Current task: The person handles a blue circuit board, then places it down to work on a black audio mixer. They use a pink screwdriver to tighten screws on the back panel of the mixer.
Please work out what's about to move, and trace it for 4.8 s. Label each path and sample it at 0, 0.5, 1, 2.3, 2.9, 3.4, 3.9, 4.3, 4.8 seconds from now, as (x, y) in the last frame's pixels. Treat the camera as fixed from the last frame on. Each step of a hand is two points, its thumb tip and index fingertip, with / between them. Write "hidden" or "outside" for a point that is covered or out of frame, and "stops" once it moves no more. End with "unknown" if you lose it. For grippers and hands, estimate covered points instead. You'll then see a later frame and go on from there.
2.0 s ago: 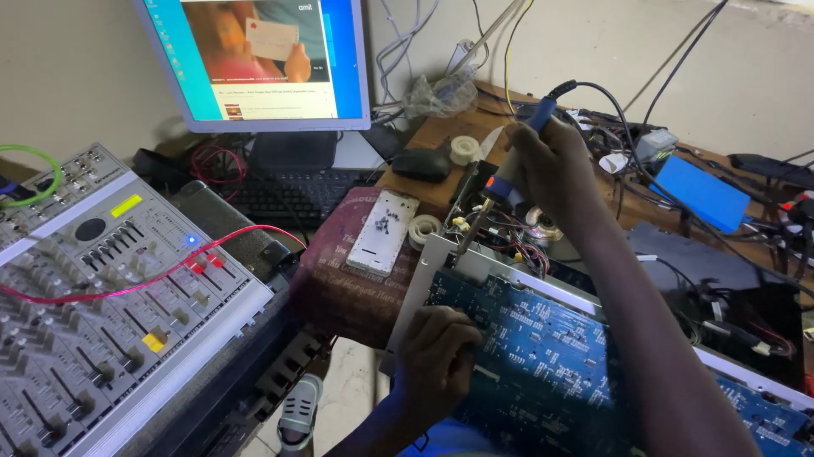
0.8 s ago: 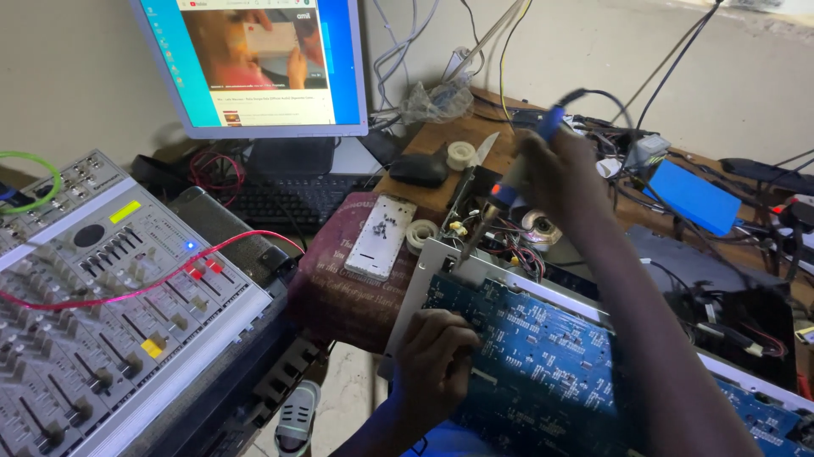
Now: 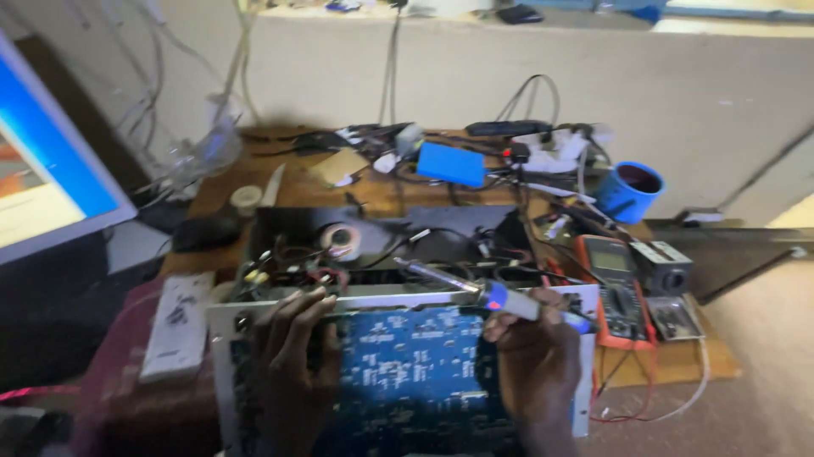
blue and grey soldering iron: (511, 301) (524, 299) (719, 303) (764, 337) (727, 313) (716, 303) (709, 304) (709, 304) hidden
blue circuit board with silver mixer faceplate: (410, 374) (407, 375) hidden (414, 340) (414, 340) (414, 340) (414, 340) (414, 377) (419, 373)
right hand: (550, 315)/(534, 297) (560, 315)/(544, 304) (766, 322)/(752, 316) (806, 354)/(784, 357) (748, 318)/(741, 322) (724, 328)/(730, 333) (565, 286)/(566, 286) (506, 318)/(504, 296) (458, 332)/(451, 317)

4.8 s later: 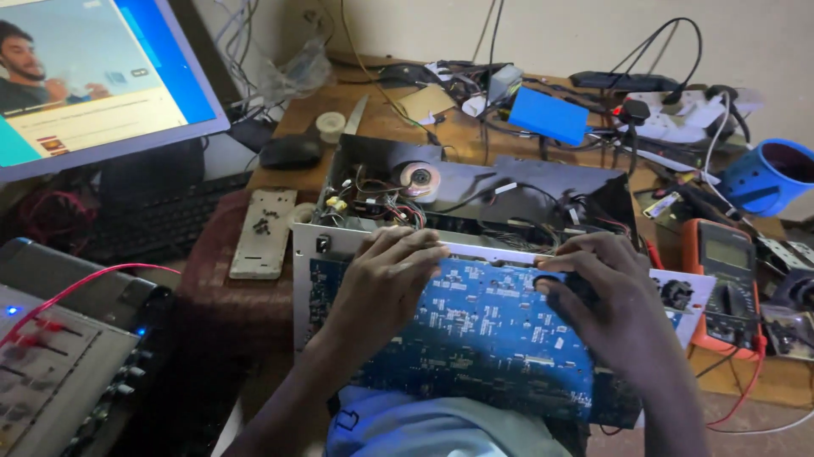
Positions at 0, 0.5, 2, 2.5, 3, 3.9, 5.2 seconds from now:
blue circuit board with silver mixer faceplate: (483, 324) (494, 350) (490, 319) (479, 321) (481, 321) (484, 320) (490, 322)
left hand: (437, 269)/(444, 251) (441, 315)/(447, 300) (320, 261)/(320, 250) (314, 261)/(313, 243) (318, 257)/(311, 259) (322, 241)/(313, 251) (443, 179)/(431, 158)
right hand: (547, 290)/(541, 273) (568, 345)/(567, 329) (548, 304)/(542, 291) (538, 295)/(533, 283) (534, 290)/(526, 278) (548, 246)/(542, 233) (506, 220)/(493, 209)

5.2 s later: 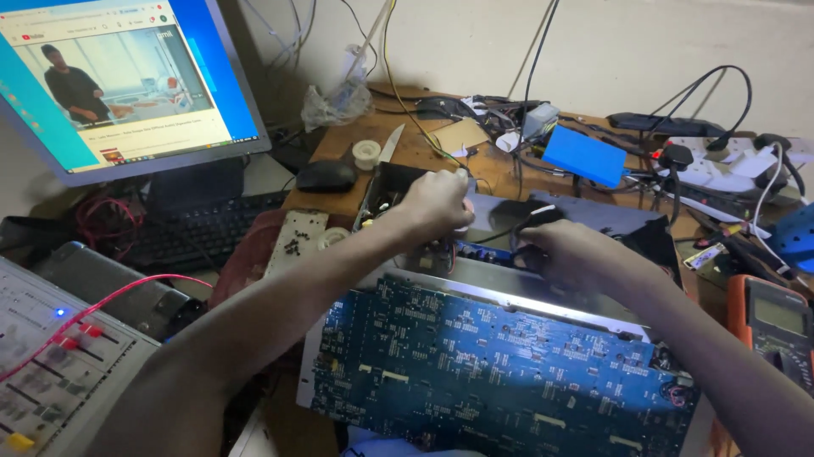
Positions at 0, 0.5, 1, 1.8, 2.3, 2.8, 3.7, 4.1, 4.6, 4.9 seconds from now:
blue circuit board with silver mixer faceplate: (509, 366) (503, 374) (501, 394) (493, 400) (488, 391) (499, 364) (480, 367) stops
wire bundle with white connectors: (391, 228) (391, 228) (391, 228) (380, 235) (389, 222) (406, 218) (424, 218) (437, 223) (426, 204) (416, 207)
left hand: (470, 214)/(458, 192) (407, 278)/(409, 270) (388, 329)/(391, 317) (366, 261)/(362, 262) (382, 229)/(376, 245) (396, 202)/(409, 203) (402, 212)/(419, 205) (422, 214)/(433, 209) (382, 204)/(388, 198) (373, 211)/(376, 207)
right hand: (532, 261)/(518, 248) (520, 313)/(514, 306) (517, 386)/(543, 351) (524, 396)/(544, 344) (514, 378)/(521, 290) (507, 334)/(515, 307) (428, 223)/(419, 209) (437, 209)/(434, 209) (460, 213)/(455, 215) (456, 208)/(453, 209)

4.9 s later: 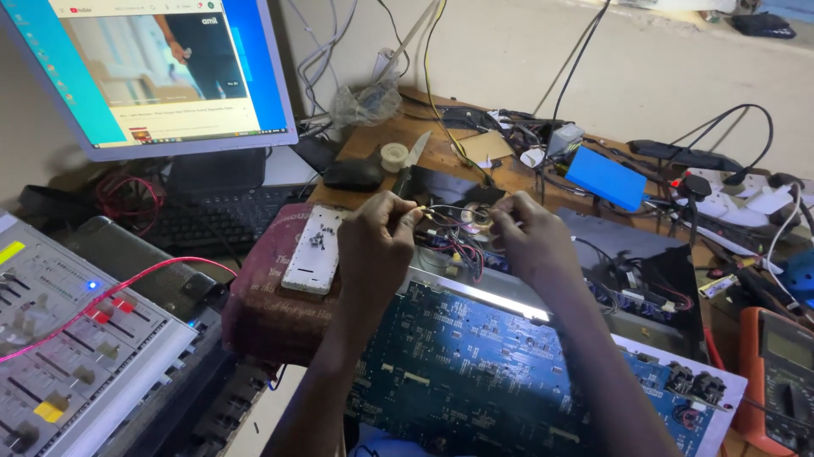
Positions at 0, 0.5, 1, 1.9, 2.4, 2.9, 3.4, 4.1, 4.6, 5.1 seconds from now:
wire bundle with white connectors: (445, 212) (429, 219) (428, 224) (436, 221) (442, 225) (444, 224) (436, 224) (434, 220) (433, 219) (439, 214)
left hand: (416, 213)/(419, 210) (425, 211)/(439, 198) (417, 209)/(427, 206) (420, 207)/(430, 205) (429, 211)/(436, 215) (431, 206)/(435, 214) (427, 205)/(430, 209) (426, 211)/(429, 216) (423, 214)/(427, 209) (462, 249)/(456, 244)
right hand: (494, 218)/(488, 218) (426, 230)/(417, 211) (439, 217)/(425, 222) (455, 216)/(432, 219) (453, 214)/(431, 216) (452, 213)/(429, 217) (448, 215)/(429, 220) (448, 215)/(430, 217) (449, 214)/(429, 214) (450, 213)/(439, 205)

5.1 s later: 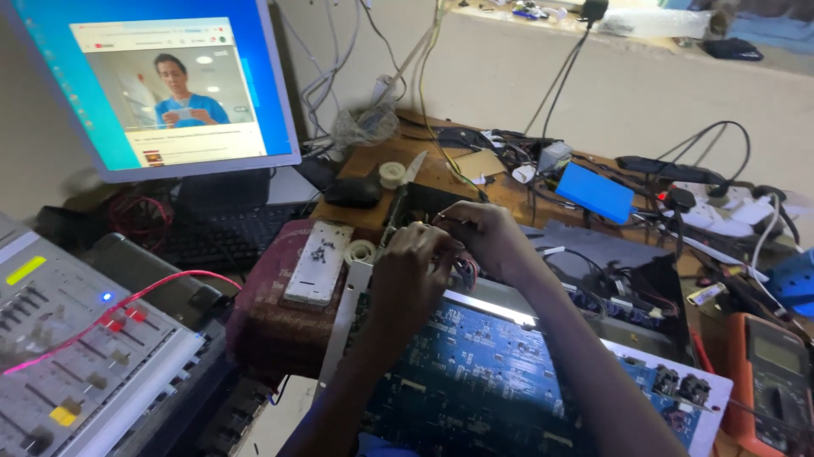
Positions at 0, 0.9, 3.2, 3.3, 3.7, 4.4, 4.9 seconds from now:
blue circuit board with silver mixer faceplate: (509, 381) (508, 384) (455, 439) stops
black Behringer mixer chassis: (541, 269) (541, 269) (536, 275) (530, 282) (528, 281) (544, 275) (553, 249)
wire bundle with white connectors: (432, 226) (447, 243) (439, 238) (439, 238) (439, 238) (439, 238) hidden
left hand: (454, 258)/(449, 253) (455, 258)/(450, 257) (496, 360)/(520, 335) (497, 350)/(516, 327) (503, 320)/(515, 320) (491, 297)/(512, 300) (498, 228)/(468, 181)
right hand: (442, 224)/(432, 217) (493, 318)/(493, 304) (536, 451)/(530, 448) (547, 408)/(536, 384) (546, 349)/(535, 320) (551, 329)/(553, 315) (586, 261)/(592, 240)

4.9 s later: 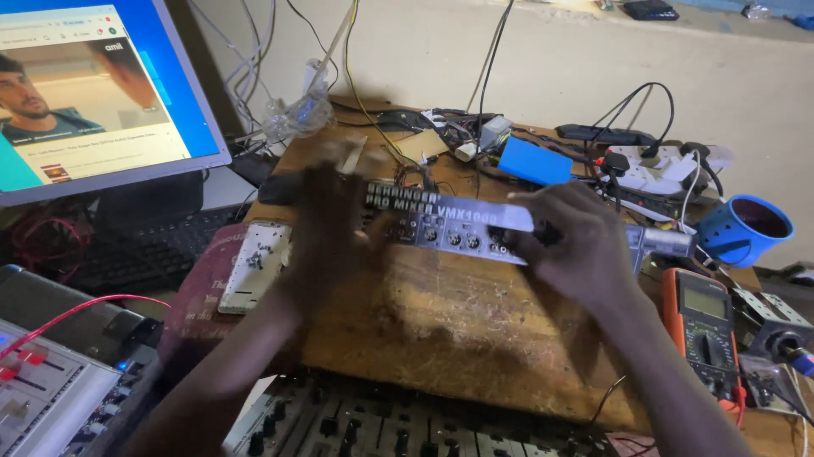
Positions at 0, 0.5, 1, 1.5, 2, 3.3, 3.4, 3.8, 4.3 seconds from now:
black Behringer mixer chassis: (477, 228) (489, 208) (485, 216) (483, 213) (488, 211) (477, 205) (473, 205) (480, 206) (480, 207)
pink-handled screwdriver: (613, 322) (613, 322) (613, 322) (613, 322) (613, 322) (613, 322) (613, 322) (621, 296) hidden
left hand: (418, 213)/(379, 167) (356, 170)/(327, 135) (396, 195)/(362, 163) (420, 181)/(419, 155) (436, 184)/(448, 151) (559, 228)/(554, 221) (559, 222)/(552, 216) (563, 214)/(567, 198) (575, 216)/(577, 204)
right hand: (513, 236)/(515, 215) (514, 196)/(521, 170) (512, 207)/(519, 170) (399, 310)/(390, 301) (408, 335)/(406, 322) (586, 239)/(606, 221) (604, 260)/(627, 249) (606, 303)/(634, 300) (641, 300)/(656, 278)

